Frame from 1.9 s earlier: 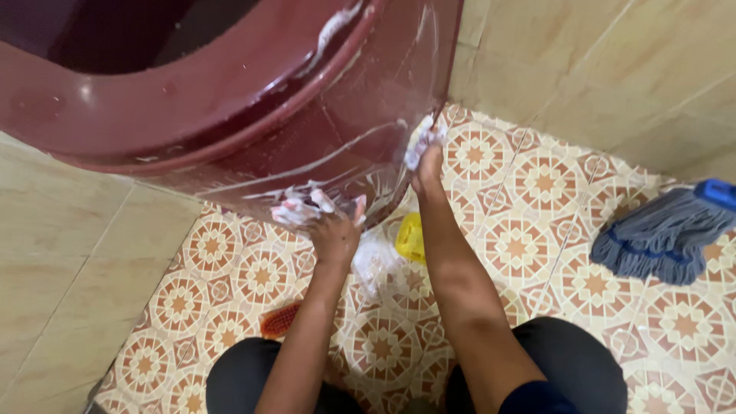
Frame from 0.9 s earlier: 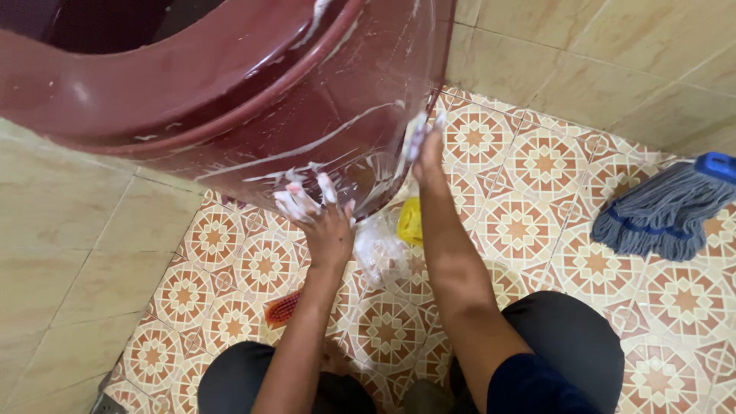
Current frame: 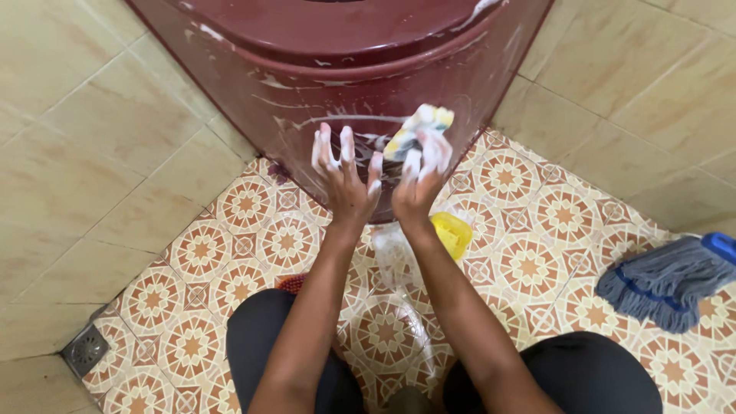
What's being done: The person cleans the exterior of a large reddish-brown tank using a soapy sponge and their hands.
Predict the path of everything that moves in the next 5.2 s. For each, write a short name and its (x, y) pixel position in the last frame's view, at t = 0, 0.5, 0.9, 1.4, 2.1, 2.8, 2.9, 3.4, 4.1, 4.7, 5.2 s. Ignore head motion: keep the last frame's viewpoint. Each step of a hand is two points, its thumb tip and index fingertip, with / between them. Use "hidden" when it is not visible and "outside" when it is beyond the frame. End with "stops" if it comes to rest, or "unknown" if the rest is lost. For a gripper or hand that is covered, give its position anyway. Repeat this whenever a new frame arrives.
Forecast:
soapy yellow and green sponge: (417, 130) (309, 141) (314, 187) (300, 156) (310, 129) (346, 131) (342, 133) (478, 72) (452, 98) (432, 104) (436, 152)
left hand: (377, 155)/(346, 130) (334, 172)/(316, 148) (304, 174)/(319, 174) (314, 165)/(299, 149) (332, 165)/(324, 133) (372, 176)/(359, 147) (365, 171)/(342, 146) (368, 171)/(340, 144) (377, 172)/(352, 147) stops
right hand: (419, 153)/(424, 132) (323, 183)/(322, 151) (335, 156)/(323, 141) (337, 162)/(331, 151) (380, 159)/(373, 143) (354, 167)/(358, 131) (340, 173)/(351, 134) (459, 91)/(464, 86) (451, 127)/(457, 108) (434, 144)/(445, 117) (442, 163)/(432, 152)

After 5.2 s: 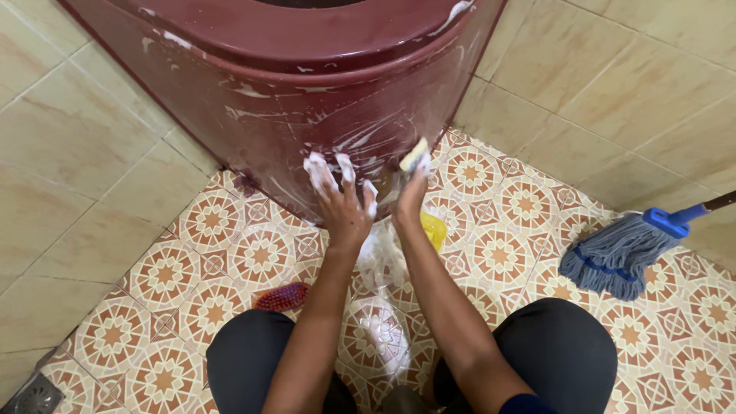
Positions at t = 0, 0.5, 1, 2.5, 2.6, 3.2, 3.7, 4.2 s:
soapy yellow and green sponge: (415, 156) (414, 164) (334, 137) (188, 71) (203, 112) (168, 45) (178, 38) (233, 153)
left hand: (365, 184)/(342, 156) (362, 184)/(341, 158) (362, 179)/(342, 163) (233, 122)/(217, 102) (234, 138)/(224, 124) (216, 103)/(198, 75) (231, 98)/(213, 72) (254, 157)/(236, 147)
right hand: (423, 167)/(411, 156) (408, 170)/(420, 157) (386, 156)/(360, 140) (288, 182)/(285, 157) (287, 185)/(284, 158) (289, 186)/(288, 160) (294, 182)/(295, 158) (317, 176)/(316, 155)

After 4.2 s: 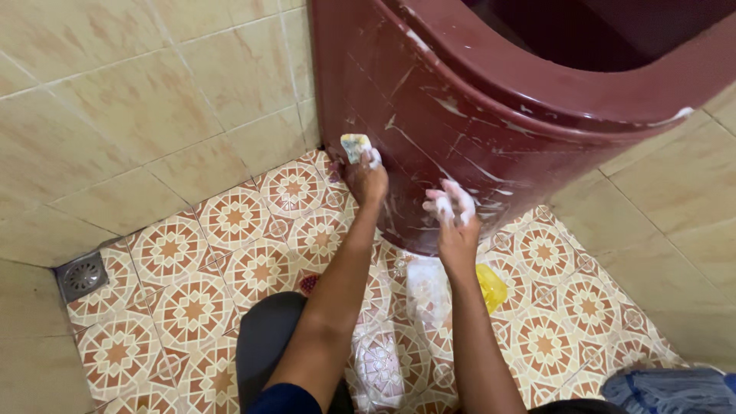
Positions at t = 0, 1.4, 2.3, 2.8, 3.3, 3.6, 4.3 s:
soapy yellow and green sponge: (358, 147) (507, 162) (613, 175) (579, 185) (580, 193) (573, 186) (600, 174)
left hand: (374, 158)/(362, 143) (506, 219)/(514, 194) (511, 206)/(481, 165) (477, 229)/(446, 227) (515, 239)/(518, 212) (500, 247)/(503, 221) (497, 241)/(500, 208)
right hand: (443, 201)/(447, 182) (526, 214)/(547, 194) (548, 199)/(584, 187) (557, 200)/(569, 189) (591, 189)/(581, 183) (576, 194)/(585, 184) (595, 181)/(607, 175)

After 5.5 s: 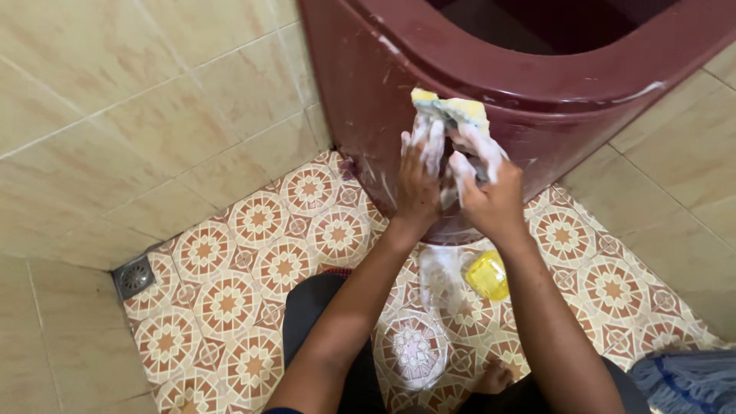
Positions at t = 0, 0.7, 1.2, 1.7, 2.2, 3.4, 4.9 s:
soapy yellow and green sponge: (450, 113) (369, 133) (346, 125) (360, 86) (393, 121) (603, 128) (544, 189)
left hand: (455, 169)/(437, 130) (383, 142)/(378, 137) (362, 143)/(354, 128) (363, 123)/(362, 110) (404, 145)/(390, 135) (472, 184)/(451, 149) (475, 202)/(438, 158)
right hand: (456, 156)/(462, 128) (425, 175)/(424, 154) (426, 169)/(428, 147) (428, 167)/(428, 144) (453, 165)/(456, 142) (572, 150)/(556, 157) (518, 181)/(535, 174)

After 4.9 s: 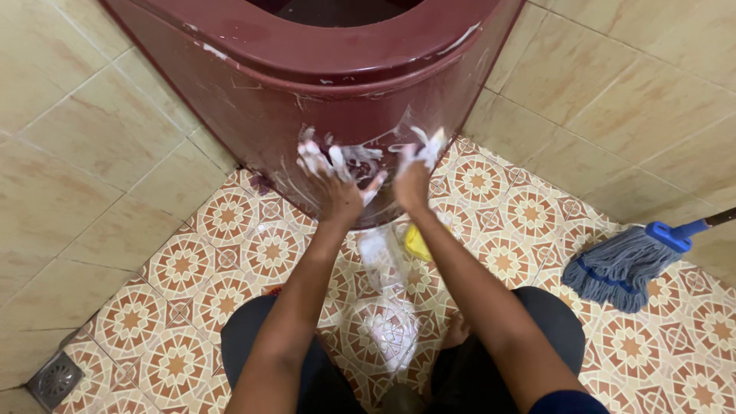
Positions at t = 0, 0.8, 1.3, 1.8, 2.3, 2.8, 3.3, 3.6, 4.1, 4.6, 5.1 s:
soapy yellow and green sponge: (431, 147) (428, 148) (385, 185) (381, 133) (349, 166) (354, 179) (344, 184) (303, 190) (284, 156) (298, 183) (345, 157)
left hand: (380, 178)/(331, 148) (370, 164)/(321, 141) (369, 194)/(335, 167) (345, 158)/(329, 128) (340, 175)/(328, 154) (357, 206)/(351, 186) (362, 215)/(346, 194) (311, 202)/(303, 203) (296, 164)/(288, 154) (303, 179)/(302, 173) (388, 179)/(360, 158)
right hand: (406, 147)/(421, 136) (391, 168)/(423, 144) (374, 205)/(384, 186) (368, 169)/(381, 142) (341, 215)/(345, 175) (362, 219)/(356, 195) (348, 224)/(347, 207) (355, 221)/(368, 214) (349, 219)/(355, 206) (357, 220)/(356, 206) (383, 183)/(381, 177)

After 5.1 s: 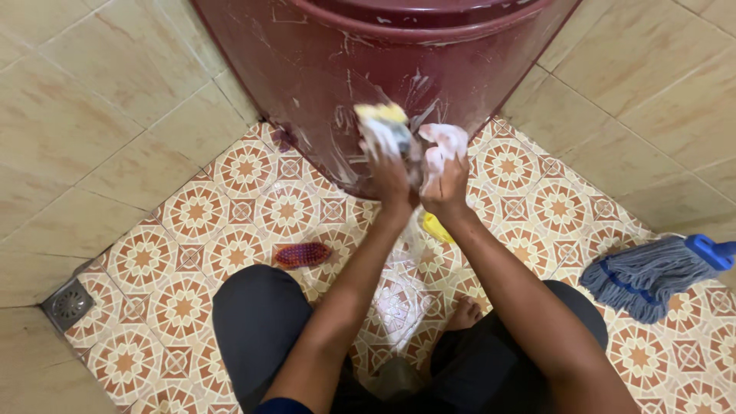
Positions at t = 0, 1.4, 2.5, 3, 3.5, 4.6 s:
soapy yellow and green sponge: (383, 122) (423, 117) (413, 110) (513, 57) (463, 73) (334, 62)
left hand: (425, 152)/(399, 125) (398, 139)/(366, 113) (390, 127)/(329, 87) (388, 128)/(333, 90) (386, 126)/(331, 88) (375, 108)/(341, 76)
right hand: (427, 155)/(425, 148) (398, 155)/(428, 115) (415, 128)/(429, 107) (483, 96)/(506, 70) (432, 115)/(474, 72) (393, 140)/(397, 102)

